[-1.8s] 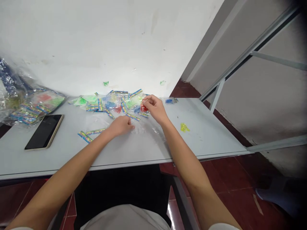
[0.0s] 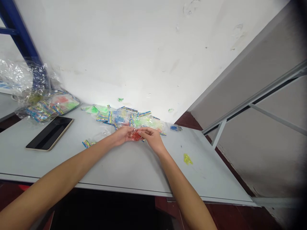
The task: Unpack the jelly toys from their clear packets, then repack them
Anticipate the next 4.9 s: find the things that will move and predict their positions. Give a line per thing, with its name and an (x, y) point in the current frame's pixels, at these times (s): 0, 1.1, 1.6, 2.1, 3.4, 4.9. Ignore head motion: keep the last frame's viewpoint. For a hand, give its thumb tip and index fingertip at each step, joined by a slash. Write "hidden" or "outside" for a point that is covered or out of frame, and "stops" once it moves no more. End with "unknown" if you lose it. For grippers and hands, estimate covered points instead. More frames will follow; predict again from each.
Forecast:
left hand: (136, 129)/(138, 131) (141, 135)/(140, 135) (137, 126)/(136, 129) (135, 126)/(136, 129) (134, 125)/(136, 127) (139, 128)/(139, 129)
right hand: (138, 132)/(138, 131) (142, 130)/(144, 127) (143, 128)/(146, 124) (140, 128)/(140, 134) (141, 136)/(136, 133) (138, 133)/(139, 134)

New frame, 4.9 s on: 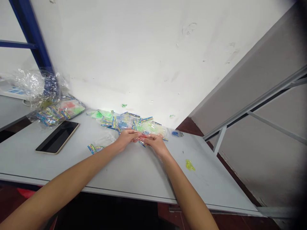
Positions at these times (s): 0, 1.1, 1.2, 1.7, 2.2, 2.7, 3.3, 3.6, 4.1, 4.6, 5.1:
red jelly toy: (141, 137) (139, 139) (138, 140) (137, 140) (131, 151) (129, 150) (133, 144) (133, 143) (136, 141) (147, 145) (138, 143)
clear plastic wrapper: (141, 139) (139, 140) (138, 140) (137, 141) (130, 151) (129, 150) (133, 144) (133, 143) (136, 141) (147, 145) (138, 144)
clear packet with blue-yellow header: (98, 142) (99, 149) (98, 151) (113, 135) (130, 137) (130, 140) (133, 141) (132, 139) (128, 141) (131, 143) (131, 145)
left hand: (142, 134)/(142, 134) (101, 144)/(95, 142) (100, 146)/(92, 147) (116, 129)/(108, 128) (135, 132)/(133, 130) (134, 131)/(135, 130) (138, 134)/(138, 130) (136, 132)/(135, 132) (137, 130)/(135, 133) (136, 132)/(135, 138) (136, 134)/(136, 139)
right hand: (142, 138)/(142, 139) (141, 138)/(141, 141) (141, 139)/(141, 142) (140, 139)/(139, 141) (135, 148)/(134, 148) (132, 149)/(131, 149) (136, 145)/(134, 144) (136, 144)/(135, 144) (140, 139)/(139, 139) (147, 142)/(148, 143) (140, 141)/(142, 144)

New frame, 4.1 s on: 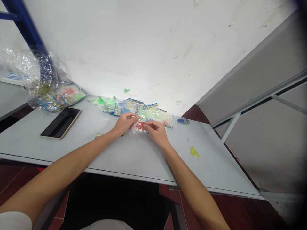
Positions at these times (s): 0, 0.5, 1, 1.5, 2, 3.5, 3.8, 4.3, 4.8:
red jelly toy: (140, 127) (152, 131) (142, 130) (140, 130) (141, 130) (141, 128) (138, 131) (142, 131) (141, 131)
clear plastic wrapper: (140, 128) (151, 131) (142, 131) (140, 131) (141, 131) (140, 129) (138, 132) (141, 131) (141, 131)
clear packet with blue-yellow header: (131, 127) (135, 129) (134, 131) (134, 133) (135, 134) (134, 132) (134, 133) (136, 130) (138, 131)
left hand: (141, 117)/(139, 120) (139, 119)/(138, 124) (140, 120)/(140, 126) (143, 125)/(146, 124) (143, 127)/(146, 124) (142, 124)/(143, 125) (144, 124)/(144, 126) (139, 120)/(139, 117) (143, 130)/(147, 117)
right hand: (144, 125)/(143, 125) (151, 128)/(152, 130) (144, 127)/(146, 130) (143, 127)/(146, 131) (144, 126)/(148, 131) (144, 126)/(145, 128) (142, 129)/(142, 132) (146, 128)/(143, 128) (145, 127)/(144, 128)

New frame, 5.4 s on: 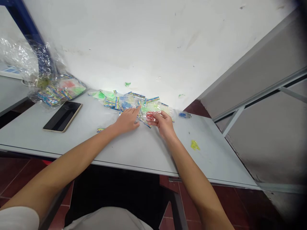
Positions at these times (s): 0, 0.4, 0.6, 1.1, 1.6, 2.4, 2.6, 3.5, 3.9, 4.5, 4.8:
red jelly toy: (150, 118) (146, 118) (146, 118) (143, 120) (143, 120) (142, 121) (141, 120) (139, 121) (139, 120) (139, 123) (139, 124)
clear plastic wrapper: (150, 118) (146, 118) (146, 118) (143, 120) (143, 120) (142, 121) (141, 120) (139, 121) (139, 120) (139, 123) (139, 124)
clear packet with blue-yellow header: (146, 119) (144, 119) (144, 119) (141, 121) (142, 120) (141, 122) (139, 126) (138, 125) (139, 124) (138, 126) (139, 127)
left hand: (137, 121)/(141, 107) (140, 123)/(142, 107) (140, 123)/(143, 107) (141, 124)/(141, 107) (142, 124)/(144, 109) (145, 127)/(144, 110) (149, 124)/(143, 111) (144, 114)/(141, 115) (140, 105)/(141, 114) (145, 114)/(142, 116) (146, 115)/(144, 118)
right hand: (152, 113)/(155, 115) (150, 115)/(148, 115) (149, 115)/(147, 116) (147, 116)/(147, 120) (146, 117)/(145, 120) (146, 118)/(142, 121) (149, 115)/(146, 119) (149, 115)/(149, 113) (151, 117)/(147, 116) (151, 117)/(148, 113) (145, 118)/(145, 115)

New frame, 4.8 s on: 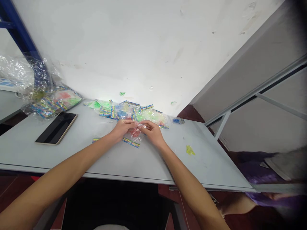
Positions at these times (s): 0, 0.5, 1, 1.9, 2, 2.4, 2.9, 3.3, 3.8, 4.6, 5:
red jelly toy: (135, 132) (135, 132) (134, 130) (145, 114) stops
clear plastic wrapper: (135, 132) (135, 132) (134, 130) (145, 115) (145, 115) (145, 115) (145, 115) (145, 115) hidden hidden hidden
clear packet with blue-yellow header: (134, 135) (135, 134) (133, 134) (144, 126) stops
yellow jelly toy: (190, 150) (190, 150) (190, 150) (190, 150) (190, 150) (190, 150) (191, 151) (189, 149) (136, 121) (145, 117) (145, 116)
clear plastic wrapper: hidden hidden hidden (177, 155) (177, 155) (177, 155) (161, 153) (134, 117) (131, 115) (136, 114) (135, 117)
left hand: (141, 124)/(139, 126) (139, 125)/(137, 127) (137, 121)/(134, 125) (101, 129)/(96, 122) (105, 131)/(103, 123) (169, 157)/(166, 149) (162, 145)/(159, 143) (140, 117)/(137, 119) (132, 111)/(134, 112) (135, 114)/(137, 115) (136, 115)/(136, 116)
right hand: (140, 126)/(140, 123) (142, 125)/(141, 122) (142, 131)/(137, 130) (154, 124)/(149, 125) (161, 121)/(156, 123) (192, 143)/(191, 141) (192, 149)/(193, 150) (187, 146)/(188, 147) (140, 116)/(140, 116) (149, 115)/(149, 113) (149, 115)/(149, 115)

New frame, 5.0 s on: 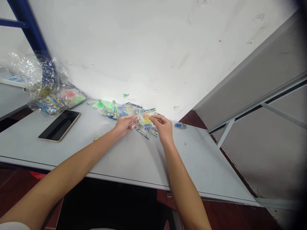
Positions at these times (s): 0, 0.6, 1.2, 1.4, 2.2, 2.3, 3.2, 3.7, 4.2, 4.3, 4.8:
yellow jelly toy: (147, 119) (151, 121) (138, 124) (139, 125) (142, 124) (142, 125) (142, 123) stops
clear plastic wrapper: (138, 120) (133, 119) (137, 124) (139, 125) (141, 125) (141, 125) (141, 123) (138, 121) (140, 123) stops
left hand: (138, 117)/(138, 118) (133, 116)/(134, 116) (138, 118)/(142, 118) (139, 118)/(143, 119) (144, 126)/(142, 126) (143, 124)/(142, 125) (140, 124)/(141, 122) (134, 114)/(140, 118) (139, 119)/(140, 120) (138, 119)/(140, 119) (143, 124)/(143, 123)
right hand: (151, 118)/(151, 118) (152, 118)/(153, 117) (144, 119)/(144, 119) (145, 119)/(145, 119) (147, 120)/(149, 119) (147, 120)/(149, 119) (148, 119)/(148, 116) (147, 121)/(145, 120) (148, 124)/(144, 123) (149, 123)/(144, 122) (146, 120)/(145, 123)

